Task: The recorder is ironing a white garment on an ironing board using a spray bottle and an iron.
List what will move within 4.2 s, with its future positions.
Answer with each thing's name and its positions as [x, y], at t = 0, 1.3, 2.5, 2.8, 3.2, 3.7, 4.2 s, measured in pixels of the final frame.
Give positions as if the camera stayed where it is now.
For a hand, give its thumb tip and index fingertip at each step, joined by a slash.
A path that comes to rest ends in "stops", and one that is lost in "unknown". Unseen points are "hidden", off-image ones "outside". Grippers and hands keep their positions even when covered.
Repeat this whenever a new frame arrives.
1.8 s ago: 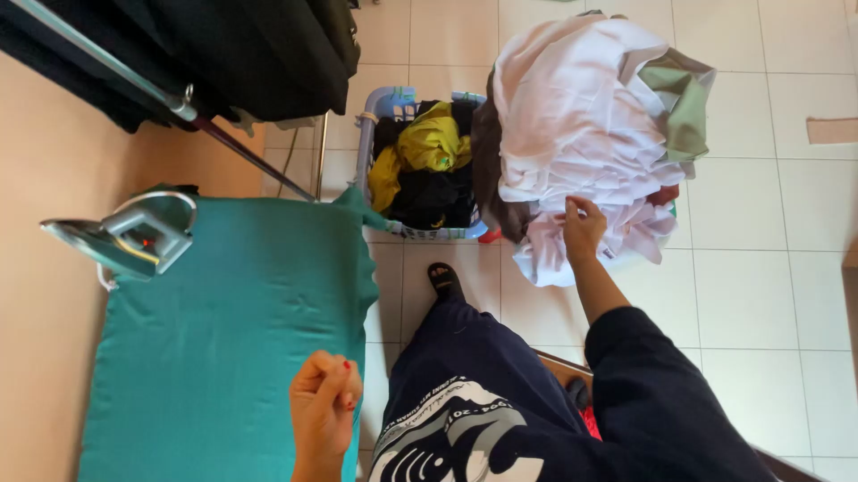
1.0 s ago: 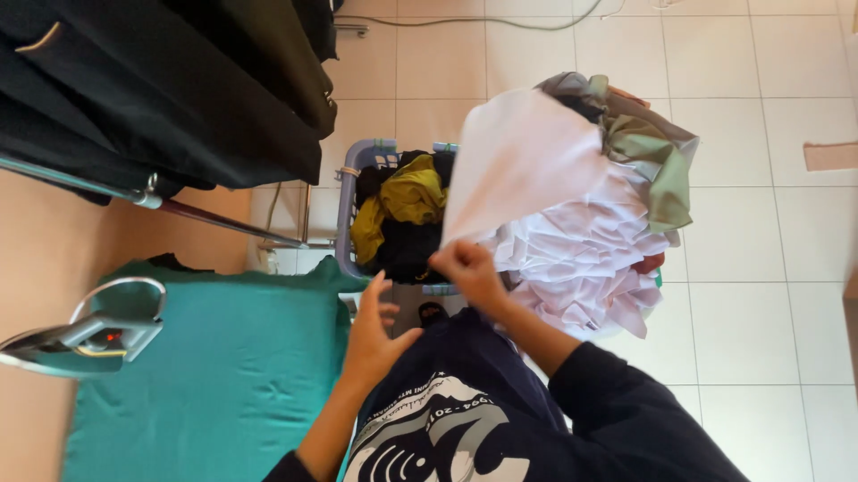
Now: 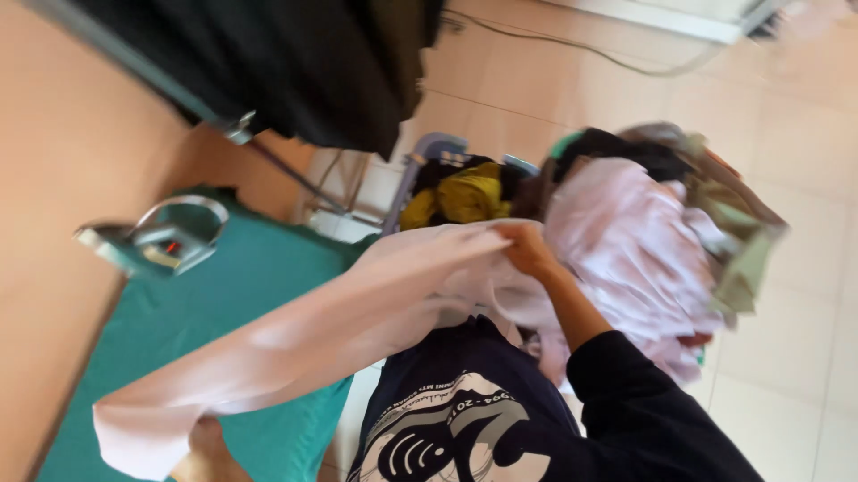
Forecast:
white garment: [335, 328] outside [180, 443] [181, 415] [161, 456] outside outside
left hand: outside/[243, 476] outside outside outside outside outside outside
right hand: [508, 240]/[494, 227] [296, 459]/[249, 454] [129, 267]/[81, 278] [250, 331]/[225, 346] [169, 383]/[126, 382] outside outside

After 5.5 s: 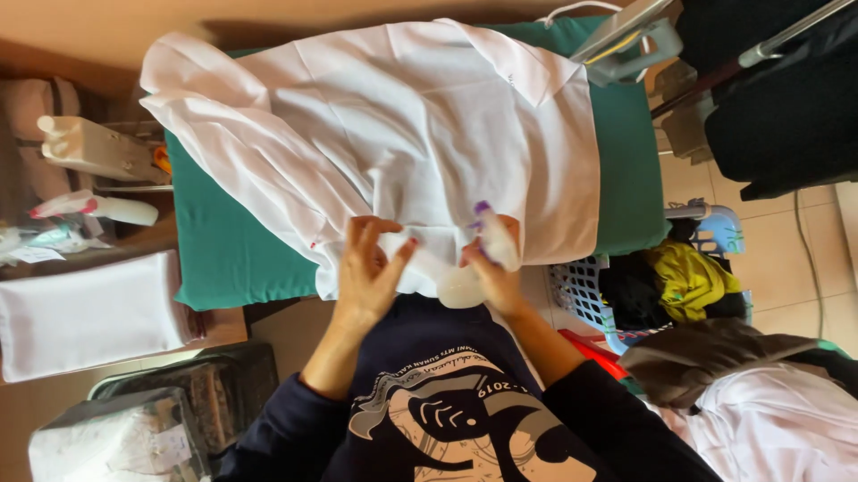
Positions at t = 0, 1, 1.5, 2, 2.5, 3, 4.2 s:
white garment: [395, 154] [386, 177] [369, 176] [359, 155] [351, 164] [349, 162] [357, 193]
white spray bottle with purple nozzle: [479, 262] [370, 285] [481, 221] [533, 241] [402, 269] [422, 251] [346, 228]
left hand: [414, 250]/[401, 235] [398, 300]/[398, 295] [419, 287]/[414, 283] [298, 192]/[300, 185] [359, 303]/[362, 298] [280, 190]/[231, 170] [348, 366]/[349, 355]
right hand: [465, 249]/[482, 218] [352, 280]/[346, 261] [452, 202]/[449, 180] [506, 221]/[510, 211] [381, 269]/[378, 251] [398, 249]/[402, 229] [319, 224]/[312, 206]

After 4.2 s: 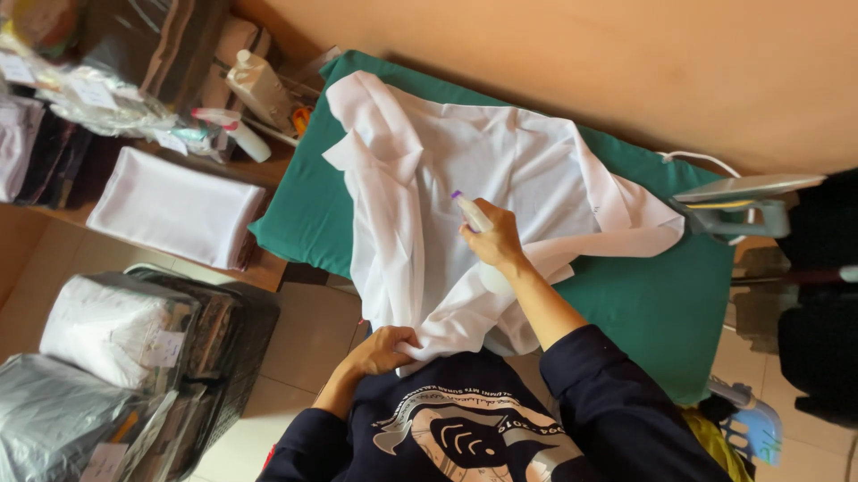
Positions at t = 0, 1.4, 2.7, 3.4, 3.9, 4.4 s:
white garment: [476, 214] [488, 197] [488, 197] [488, 197] [493, 208] [504, 221]
white spray bottle with purple nozzle: [483, 238] [494, 246] [250, 152] [273, 146] [293, 140] [293, 140]
left hand: [412, 358]/[414, 349] [383, 327]/[382, 291] [271, 170]/[259, 156] [290, 161]/[274, 155] [300, 208]/[282, 194] [393, 227]/[392, 223]
right hand: [460, 225]/[463, 208] [476, 232]/[480, 216] [342, 219]/[348, 194] [354, 231]/[357, 212] [543, 289]/[549, 282] [585, 342]/[593, 347]

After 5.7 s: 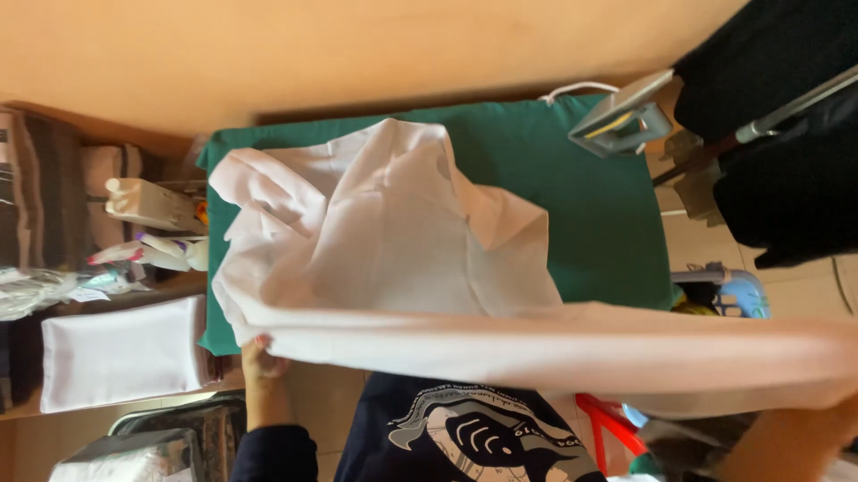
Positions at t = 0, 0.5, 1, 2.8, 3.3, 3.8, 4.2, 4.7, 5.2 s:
white garment: [409, 274] [387, 42] [463, 186] [378, 86] [469, 239] [433, 264] [412, 219] [425, 166] [419, 219]
left hand: [263, 336]/[276, 301] [37, 27]/outside [273, 287]/[274, 272] unknown

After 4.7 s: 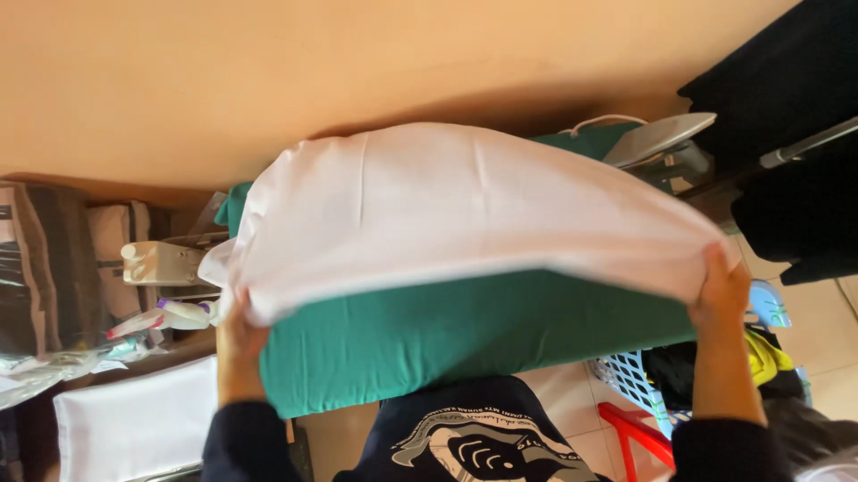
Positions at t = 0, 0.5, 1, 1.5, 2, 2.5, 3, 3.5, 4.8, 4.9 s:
white garment: [449, 214] [444, 262] [455, 240] [442, 248] [448, 247] [452, 253] [444, 263] [410, 272] stops
grey electric iron with white cord: [666, 150] [666, 150] [666, 150] [666, 150] [666, 150] [666, 150] [666, 150] [666, 150] [597, 254] [586, 254]
left hand: [243, 290]/[248, 263] [271, 329]/[280, 317] [220, 301]/[224, 285] [291, 340]/[297, 332] [321, 350]/[320, 344] [271, 382]/[280, 372] [282, 422]/[285, 410] [334, 410]/[304, 431] [506, 347]/[486, 319] [502, 343]/[483, 317]
right hand: [712, 244]/[706, 242] [640, 240]/[631, 240] [755, 172]/[752, 169] [639, 217]/[657, 205] [649, 270]/[668, 265] [681, 298]/[692, 296] [688, 324]/[675, 314] [665, 217]/[696, 187] [559, 258]/[581, 238] [550, 259]/[570, 241]

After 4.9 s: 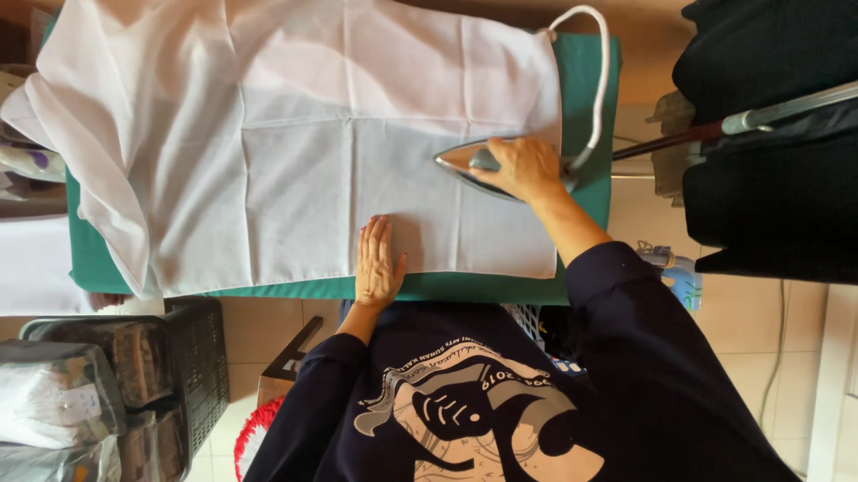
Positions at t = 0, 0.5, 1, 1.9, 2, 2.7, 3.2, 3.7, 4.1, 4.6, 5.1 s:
grey electric iron with white cord: [496, 169] [457, 260] [403, 260] [503, 264] [527, 245] [460, 276] [372, 186] [283, 309] [217, 207] [178, 301] [137, 232]
left hand: [403, 253]/[387, 222] [381, 243]/[360, 217] [368, 239]/[343, 216] [435, 224]/[426, 190] [445, 234]/[439, 198] [396, 232]/[380, 199] [374, 254]/[351, 222] [306, 260]/[284, 232] [275, 267]/[251, 240] [265, 261]/[241, 236] [260, 257]/[232, 232]
right hand: [471, 173]/[498, 157] [453, 276]/[474, 258] [410, 267]/[425, 245] [473, 284]/[495, 270] [494, 260]/[519, 247] [454, 287]/[474, 271] [396, 173]/[426, 156] [370, 302]/[385, 279] [317, 186]/[348, 168] [341, 305]/[360, 279] [317, 198]/[345, 182]

